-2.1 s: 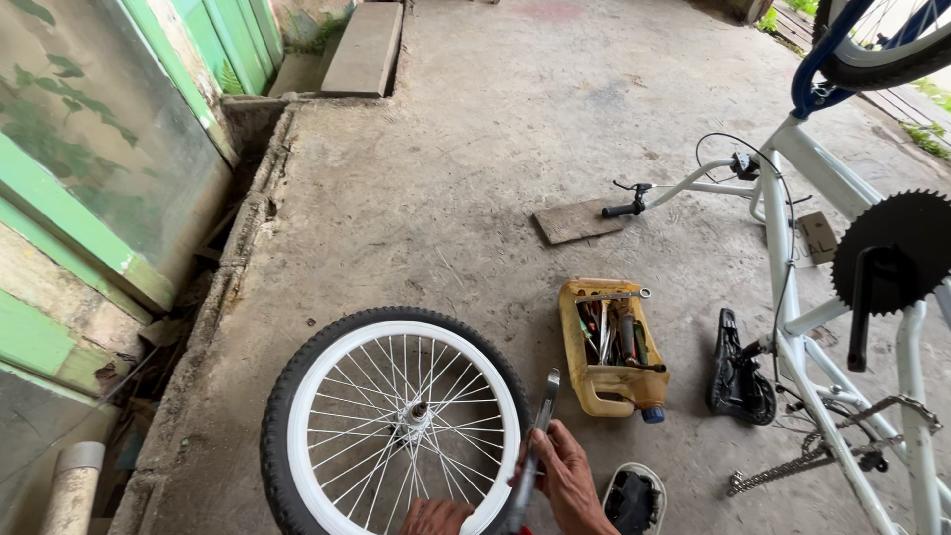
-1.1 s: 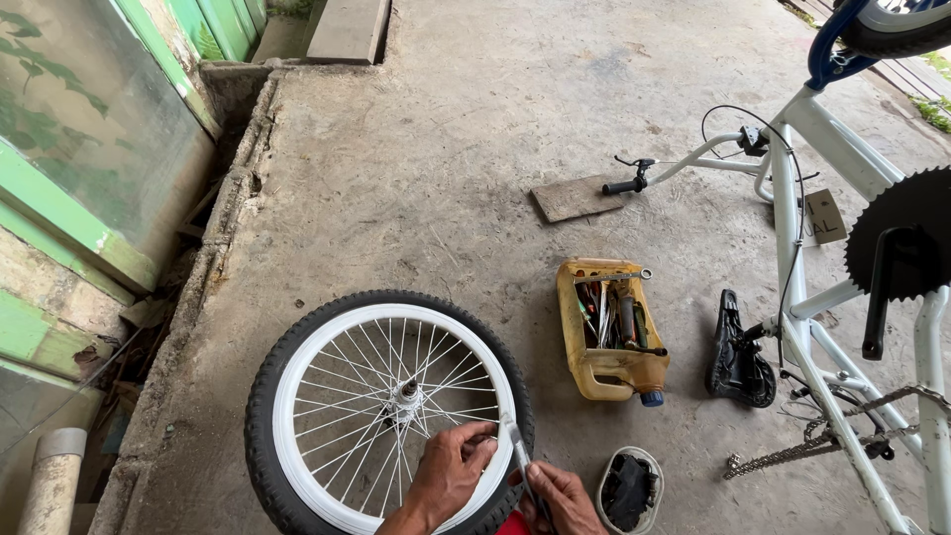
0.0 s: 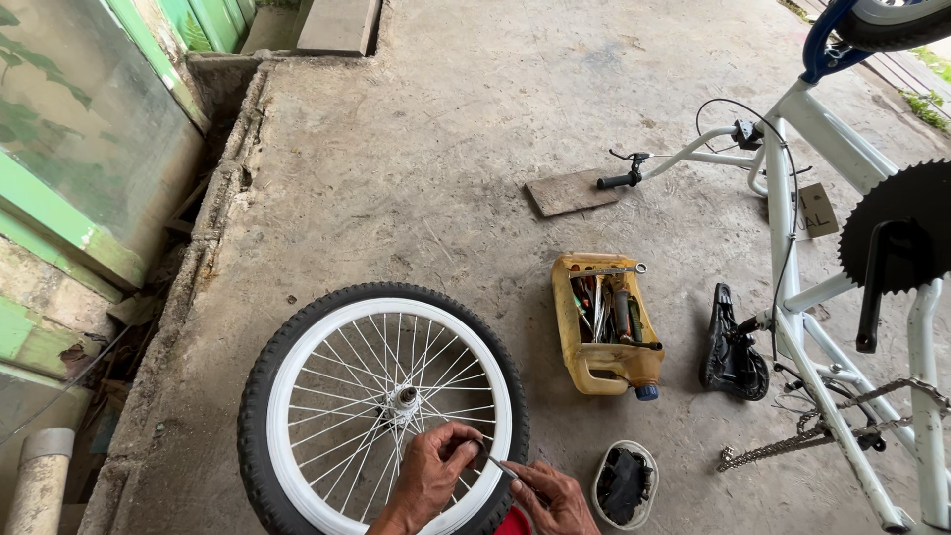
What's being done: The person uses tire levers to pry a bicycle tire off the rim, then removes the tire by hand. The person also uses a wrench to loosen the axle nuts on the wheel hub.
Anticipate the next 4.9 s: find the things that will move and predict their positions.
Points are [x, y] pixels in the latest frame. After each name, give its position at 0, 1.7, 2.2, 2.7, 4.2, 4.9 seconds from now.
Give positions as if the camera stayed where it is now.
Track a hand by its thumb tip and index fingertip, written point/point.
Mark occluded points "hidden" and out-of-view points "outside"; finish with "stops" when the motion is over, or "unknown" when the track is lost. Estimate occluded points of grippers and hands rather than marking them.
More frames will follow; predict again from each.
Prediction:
dark steel tire lever: [513, 474] [605, 302] [598, 308] stops
shiny steel tire lever: hidden hidden hidden [636, 302] [508, 470] [485, 491]
right hand: [515, 480]/[506, 464] [589, 325]/[602, 318] [597, 322]/[608, 328] [662, 303]/[658, 313] [559, 472]/[548, 489] [519, 508]/[508, 527]

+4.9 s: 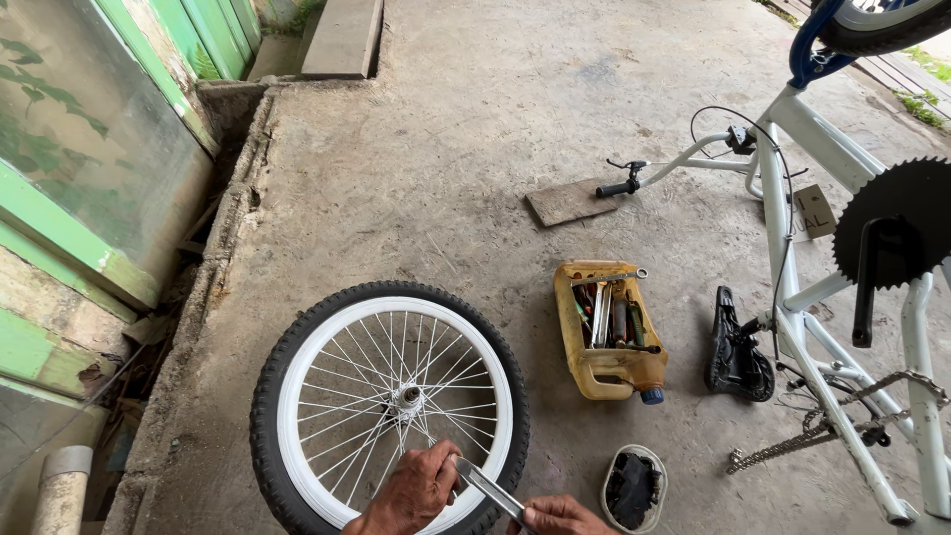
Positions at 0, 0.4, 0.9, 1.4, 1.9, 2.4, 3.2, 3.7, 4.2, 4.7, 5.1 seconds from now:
bicycle wheel with white rim and black tire: [392, 410] [385, 412] [381, 413] [380, 412] [374, 412] [376, 413] [390, 419] [405, 413] [387, 412] [378, 405] [366, 405]
shiny steel tire lever: [493, 492] [554, 490] [548, 492] [547, 492] [539, 493] [534, 489] [469, 426] [460, 434] [452, 428] [454, 425] [441, 426]
left hand: [455, 457]/[457, 467] [482, 504]/[466, 479] [503, 500]/[470, 468] [503, 488]/[468, 463] [499, 496]/[463, 469] [498, 495]/[464, 471] [488, 506]/[471, 484] [464, 503]/[457, 503] [456, 473]/[452, 476] [464, 470]/[465, 454] [459, 461]/[457, 452]
right hand: [528, 508]/[518, 528] [569, 505]/[567, 490] [571, 512]/[564, 484] [569, 512]/[564, 489] [563, 515]/[555, 489] [550, 507]/[546, 484] [476, 441]/[482, 437] [463, 446]/[450, 412] [459, 455]/[446, 416] [499, 422]/[482, 405] [468, 450]/[452, 405]

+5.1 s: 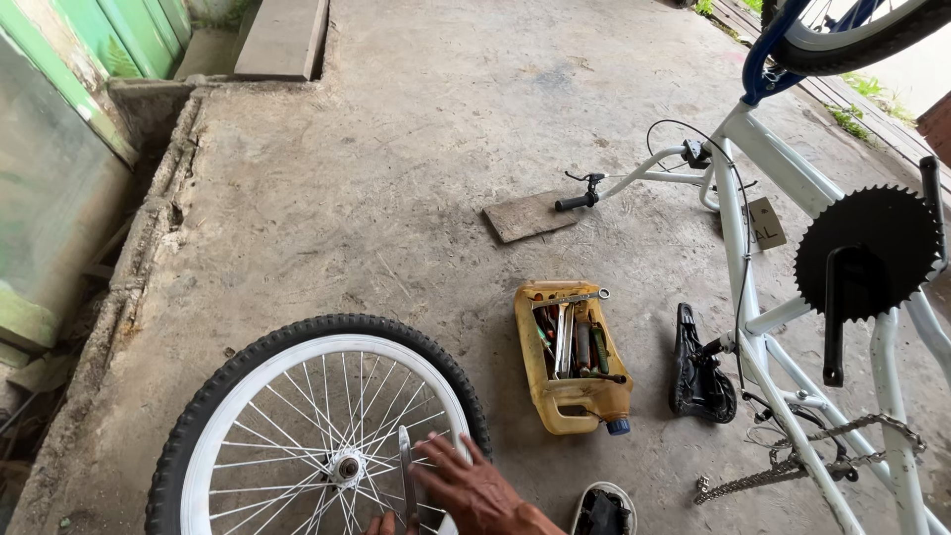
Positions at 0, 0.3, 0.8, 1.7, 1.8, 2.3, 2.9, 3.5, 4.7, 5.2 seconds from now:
bicycle wheel with white rim and black tire: [324, 449] [334, 448] [331, 444] [338, 449] [340, 452] [348, 478] [357, 476] [365, 471] [352, 469] [351, 472]
dark steel tire lever: [563, 340] [563, 340] [563, 340] [572, 360] [574, 363] [543, 387] outside outside outside outside
shiny steel tire lever: [407, 476] [415, 473] [413, 459] [419, 468] [422, 470] [428, 501] [429, 507] [435, 501] [430, 481] [466, 435]
yellow jerrycan toolbox: [572, 357] [572, 357] [573, 353] [580, 379] stops
left hand: [427, 516]/[425, 505] [425, 511]/[419, 507] [426, 496]/[420, 509] [436, 518]/[433, 508] outside/[434, 516] outside/[429, 499] outside/[419, 503] outside outside outside
right hand: [437, 513]/[420, 461] [533, 415]/[528, 386] [539, 398]/[546, 376] [583, 390]/[589, 390] [591, 379]/[593, 388] [582, 405]/[578, 414] [513, 504]/[531, 521] outside outside/[452, 511] [439, 501]/[448, 463]

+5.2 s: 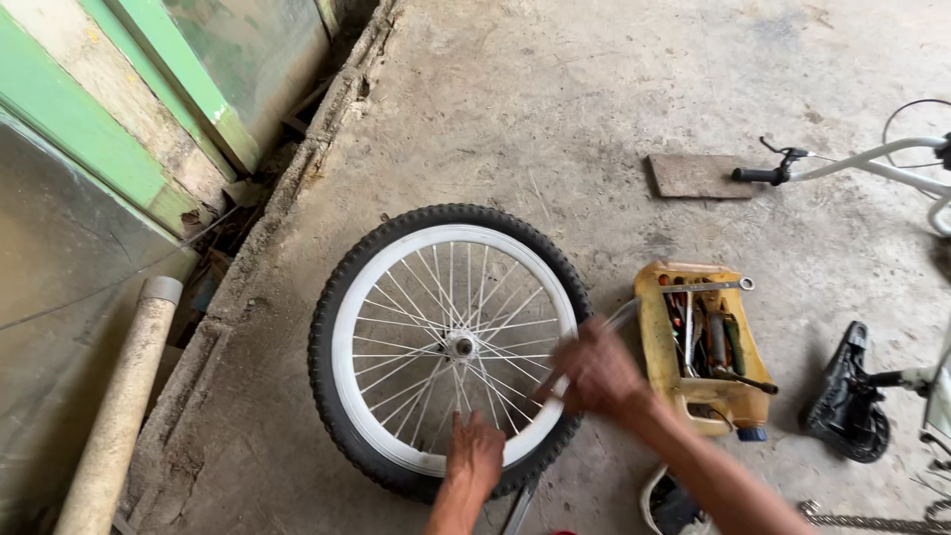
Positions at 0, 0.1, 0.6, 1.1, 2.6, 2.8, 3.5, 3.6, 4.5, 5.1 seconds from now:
dark steel tire lever: [520, 508] [520, 508] [520, 508] [520, 508] [584, 488] [582, 493] [576, 494] [573, 494] [512, 399] [477, 390]
shiny steel tire lever: [587, 349] [582, 359] outside outside outside stops
left hand: [492, 448]/[494, 446] [494, 443]/[493, 442] [487, 454]/[489, 448] [488, 457]/[487, 454] [507, 473]/[492, 456] [504, 473]/[491, 458] [495, 482]/[489, 470] [497, 481]/[490, 469] [512, 470]/[491, 441] [495, 429]/[500, 404]
right hand: [532, 400]/[546, 373] [563, 370]/[589, 364] outside/[519, 508] outside [604, 516]/[601, 490] [600, 521]/[596, 494] [585, 518]/[587, 495] [583, 519]/[587, 494] [508, 383]/[507, 355] [505, 406]/[501, 409]

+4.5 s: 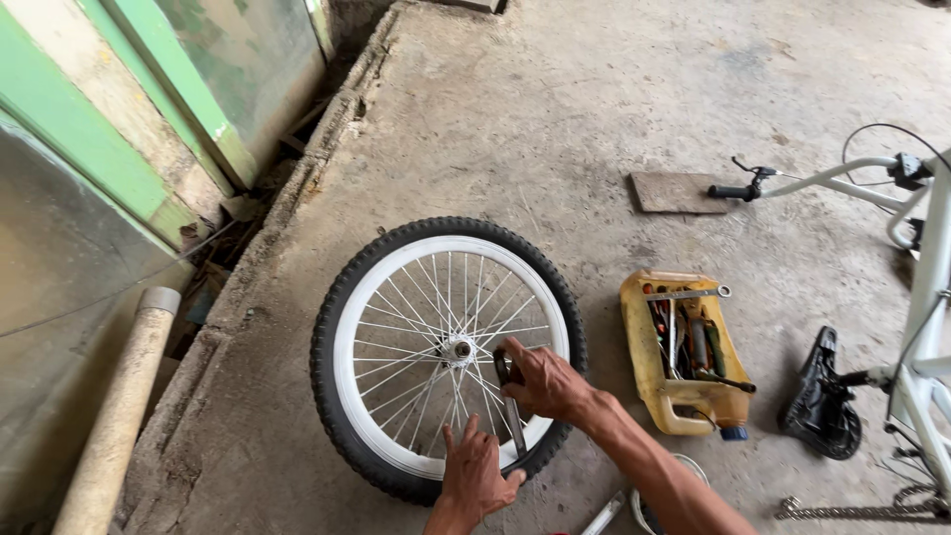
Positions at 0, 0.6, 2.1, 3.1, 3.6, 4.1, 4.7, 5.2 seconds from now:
dark steel tire lever: [510, 404] [478, 397] [446, 400] [442, 401] [438, 399] [433, 399] [420, 393] [410, 387]
shiny steel tire lever: [603, 516] [603, 516] [624, 465] [575, 454] [561, 444] [531, 430] [498, 352] [531, 401]
left hand: [510, 476]/[489, 448] [493, 434]/[498, 409] [522, 455]/[513, 437] [530, 466]/[510, 443] [529, 467]/[510, 443] [536, 479]/[516, 442] [511, 492]/[508, 448] [468, 508]/[469, 468]
right hand: [506, 388]/[505, 361] [502, 412]/[499, 415] [614, 496]/[613, 478] [589, 503]/[581, 471] [580, 501]/[573, 468] [564, 467]/[575, 470] [535, 396]/[519, 386] [568, 427]/[577, 420]

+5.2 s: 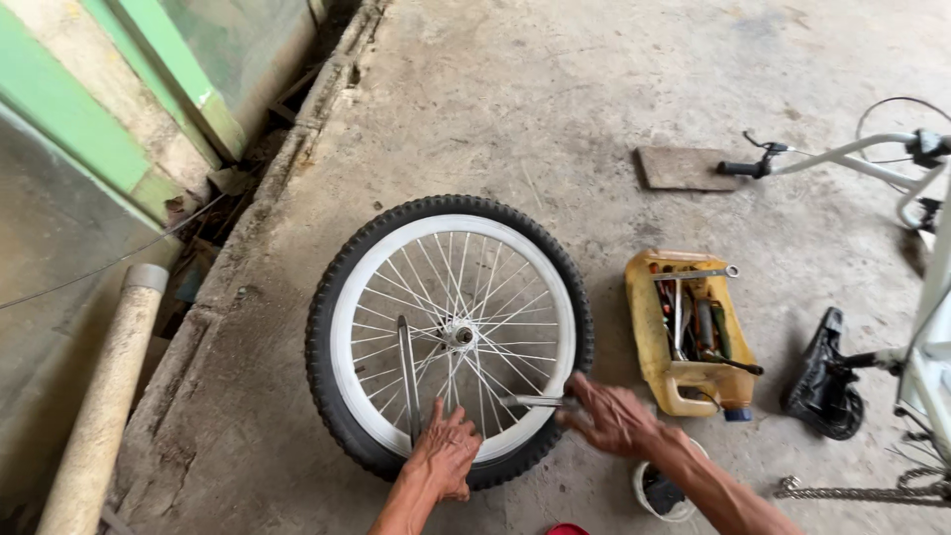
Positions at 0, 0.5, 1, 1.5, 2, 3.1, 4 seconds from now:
shiny steel tire lever: [553, 401] [573, 471] [570, 471] [567, 468] [564, 455] [565, 387] [573, 459]
left hand: [464, 492]/[466, 452] [521, 448]/[509, 419] [531, 453]/[506, 419] [529, 452]/[502, 423] [530, 451]/[509, 420] [489, 476]/[482, 446] [535, 450]/[513, 418]
right hand: [568, 411]/[577, 404] [586, 493]/[589, 481] [580, 488]/[586, 485] [576, 482]/[578, 480] [572, 481]/[578, 469] [588, 411]/[598, 410] [581, 474]/[584, 463]

